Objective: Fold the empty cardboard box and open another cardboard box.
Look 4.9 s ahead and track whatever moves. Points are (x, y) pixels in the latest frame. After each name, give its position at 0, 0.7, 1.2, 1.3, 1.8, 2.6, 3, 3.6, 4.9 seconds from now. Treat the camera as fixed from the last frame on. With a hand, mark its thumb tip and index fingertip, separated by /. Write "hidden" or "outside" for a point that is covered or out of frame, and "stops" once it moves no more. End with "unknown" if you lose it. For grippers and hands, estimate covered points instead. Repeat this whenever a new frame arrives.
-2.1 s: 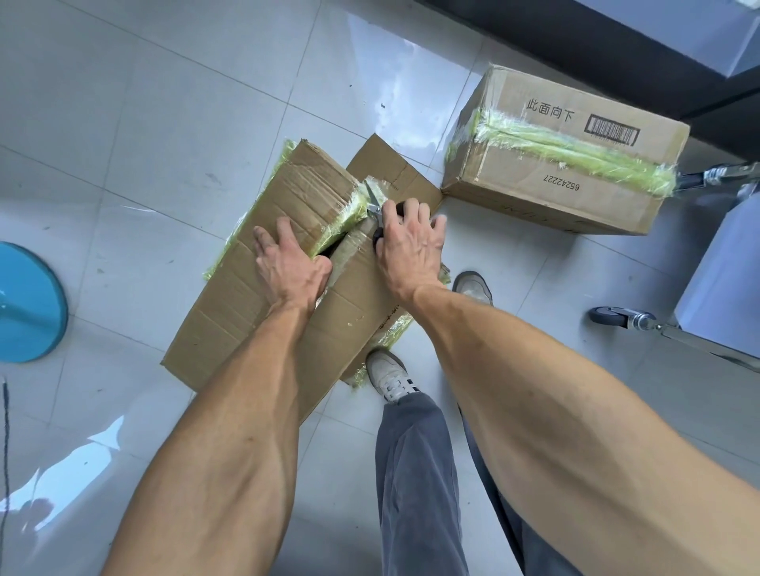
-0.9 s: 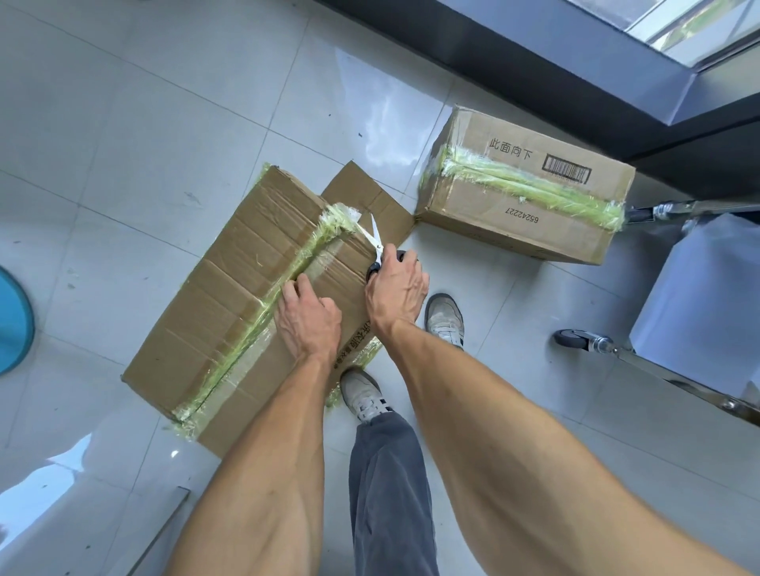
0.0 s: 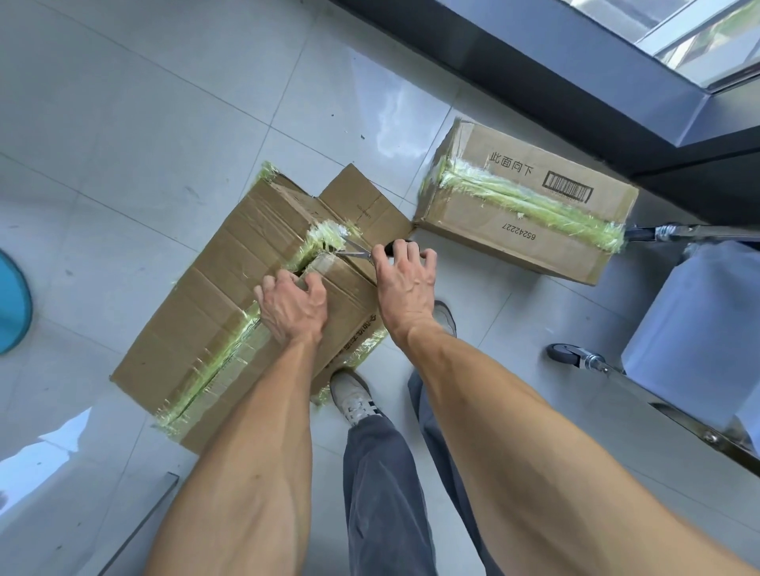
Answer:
large laundry detergent cardboard box: (255, 311) (255, 313) (267, 306) (274, 298) (316, 272) (190, 290) (209, 291) (200, 301) (208, 289)
black-handled scissors: (370, 254) (356, 266) (365, 264) (356, 272) (295, 400) (229, 387) (291, 404) (314, 346) (293, 311)
left hand: (307, 278)/(302, 292) (300, 280)/(302, 292) (253, 330)/(240, 301) (217, 351)/(195, 318) (219, 393)/(152, 334) (148, 435)/(71, 446) (168, 420)/(96, 450) (240, 339)/(210, 315) (241, 315)/(204, 261)
right hand: (403, 277)/(383, 249) (381, 280)/(369, 266) (367, 290)/(374, 270) (346, 297)/(363, 281) (269, 412)/(301, 408) (218, 413)/(221, 403) (276, 428)/(286, 412) (316, 369)/(318, 361) (307, 333)/(298, 325)

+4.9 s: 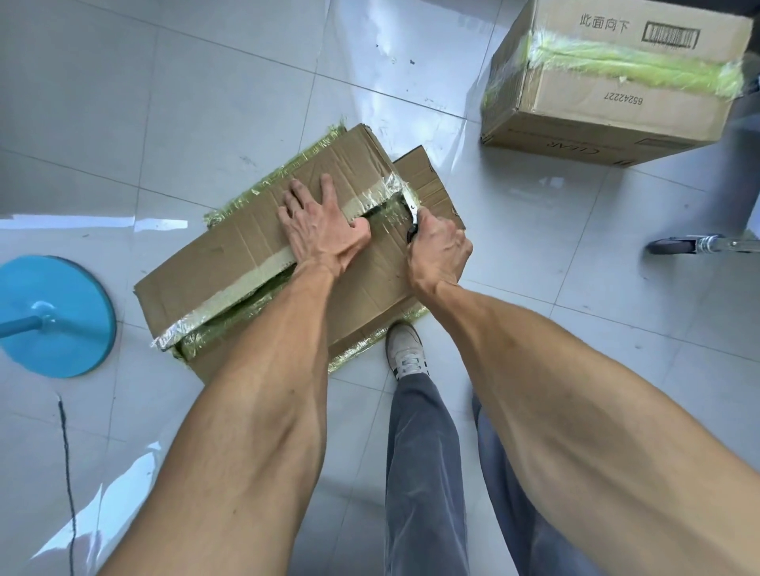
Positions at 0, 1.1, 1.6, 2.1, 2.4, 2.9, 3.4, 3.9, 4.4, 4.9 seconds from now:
large laundry detergent cardboard box: (285, 255) (295, 273) (301, 296) (284, 282) (284, 282) (284, 282) (284, 282) (305, 306) (320, 278) (307, 252)
black-handled scissors: (414, 217) (475, 237) (518, 247) (580, 172) (629, 95) (635, 80) (626, 84) stops
left hand: (365, 228)/(317, 179) (399, 273)/(390, 291) (427, 331)/(421, 322) (510, 170)/(495, 149) (541, 118)/(525, 101) (562, 82)/(551, 52) (518, 83)/(504, 68) (336, 254)/(338, 263) (249, 302)/(236, 283) (220, 251)/(173, 210)
right hand: (442, 229)/(427, 228) (488, 257)/(491, 256) (546, 266)/(532, 267) (611, 177)/(598, 180) (648, 107)/(646, 100) (655, 86)/(652, 85) (612, 89)/(598, 89) (401, 229)/(402, 239) (336, 261)/(310, 212) (348, 282)/(349, 273)

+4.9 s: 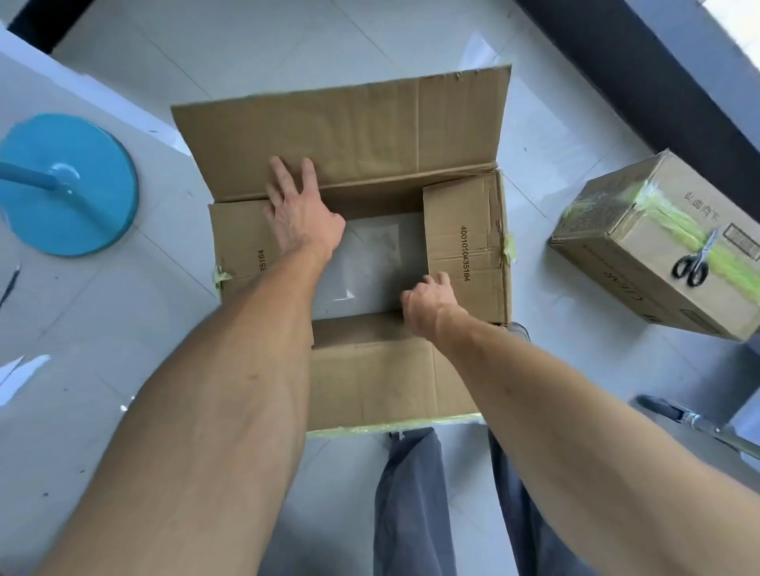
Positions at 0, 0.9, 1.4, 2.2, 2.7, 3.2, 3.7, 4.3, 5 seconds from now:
large laundry detergent cardboard box: (356, 255) (389, 251) (389, 254) (377, 253) (351, 216) (301, 253) (334, 286) (340, 201) (337, 217)
left hand: (322, 220)/(302, 163) (390, 278)/(392, 264) (353, 337)/(320, 322) (295, 349)/(242, 321) (278, 314)/(246, 281) (343, 337)/(336, 305) (347, 367)/(339, 350) (348, 330)/(339, 298) (398, 289)/(386, 297)
right hand: (415, 307)/(413, 298) (493, 300)/(505, 273) (496, 309)/(502, 286) (399, 367)/(406, 328) (360, 275)/(362, 280) (444, 240)/(453, 244) (417, 311)/(405, 289) (391, 291)/(389, 268) (434, 242)/(425, 234)

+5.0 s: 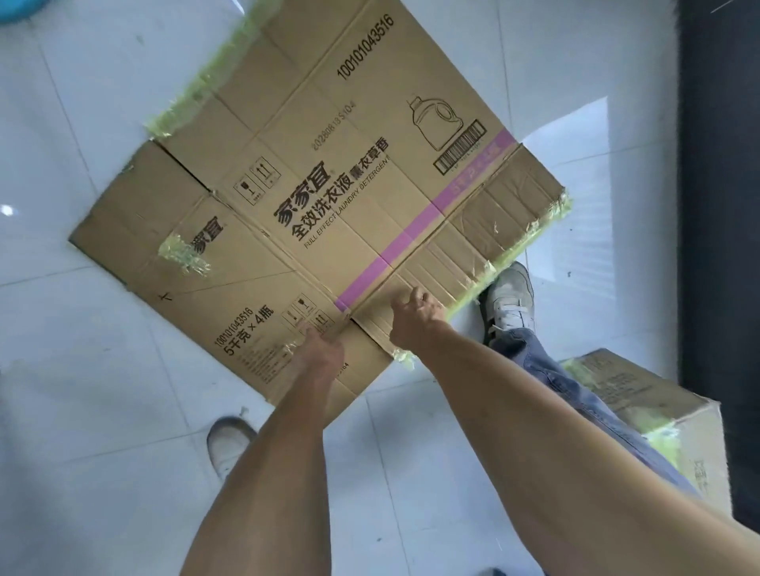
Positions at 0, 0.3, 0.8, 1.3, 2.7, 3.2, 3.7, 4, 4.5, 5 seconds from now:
large laundry detergent cardboard box: (321, 202) (312, 203) (277, 158) (287, 149) (330, 170) stops
black-handled scissors: (651, 517) (651, 517) (651, 517) (651, 517) (651, 517) (644, 507) (609, 487) (606, 480) (608, 444) (623, 449)
left hand: (331, 342)/(313, 338) (359, 341)/(295, 324) (220, 286)/(183, 236) (361, 300)/(392, 218) outside (750, 552)/(730, 530) (656, 545)/(679, 569) (666, 542)/(671, 539) (689, 482)/(680, 483) (660, 456)/(653, 426)
right hand: (406, 322)/(403, 301) (408, 313)/(392, 263) (347, 299)/(330, 262) (454, 368)/(502, 327) outside outside (664, 565)/(672, 558) (664, 553)/(671, 558) (720, 555)/(731, 534) (713, 516)/(702, 494)

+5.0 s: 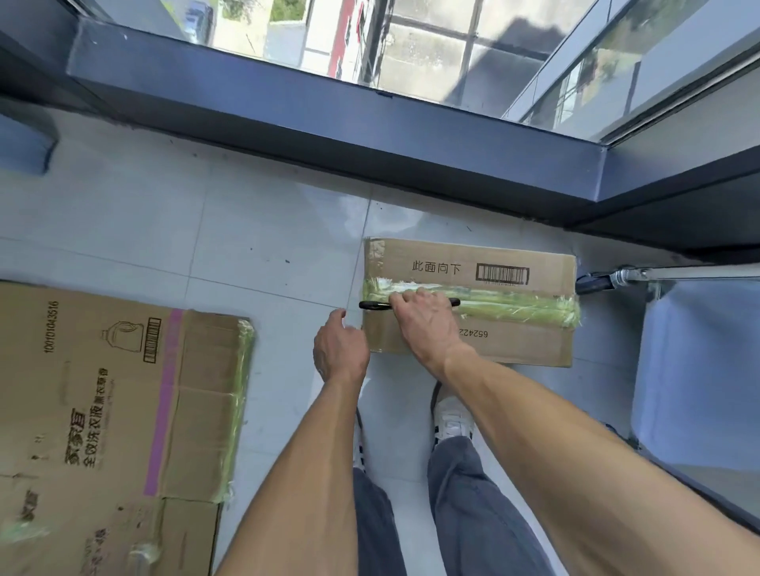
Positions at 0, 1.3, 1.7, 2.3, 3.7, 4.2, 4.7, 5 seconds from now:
small taped cardboard box of bottles: (470, 303) (459, 304) (455, 301) (474, 305) (514, 301) (503, 295) stops
black-handled scissors: (406, 304) (504, 318) (538, 317) (552, 328) (520, 327) (546, 336) stops
left hand: (342, 328)/(338, 309) (475, 342)/(474, 295) (478, 337)/(475, 299) (492, 328)/(481, 322) (539, 338)/(547, 347) (507, 289)/(523, 256) (516, 310)/(565, 270) (509, 301)/(559, 267)
right hand: (410, 307)/(397, 302) (526, 303)/(518, 303) (564, 299)/(556, 301) (595, 318)/(576, 315) (561, 335)/(559, 331) (582, 352)/(588, 338) (580, 355)/(586, 340) (587, 362)/(588, 348)

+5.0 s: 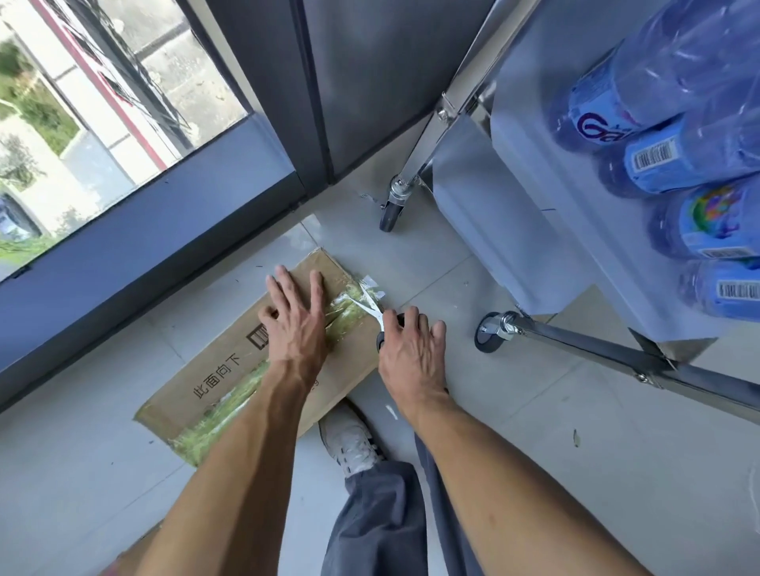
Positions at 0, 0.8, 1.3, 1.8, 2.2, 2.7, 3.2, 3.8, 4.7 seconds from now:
small taped cardboard box of bottles: (267, 366) (269, 361) (274, 360) (262, 376) (268, 373) (283, 411) (292, 408) (291, 407) (287, 421)
black-handled scissors: (379, 315) (377, 303) (398, 310) (375, 356) (297, 461) (278, 517) (307, 541) (305, 545) (285, 537)
left hand: (303, 336)/(309, 271) (329, 333)/(304, 276) (303, 331)/(296, 294) (221, 402)/(189, 378) (222, 447)/(172, 389) (259, 501)/(207, 457) (269, 501)/(211, 457) (266, 501)/(209, 457) (291, 461)/(229, 390)
right hand: (398, 334)/(394, 316) (397, 316)/(386, 297) (412, 332)/(410, 308) (368, 367)/(385, 359) (288, 482)/(304, 463) (296, 538)/(287, 517) (332, 559)/(310, 537) (327, 575)/(310, 556) (309, 559)/(290, 531)

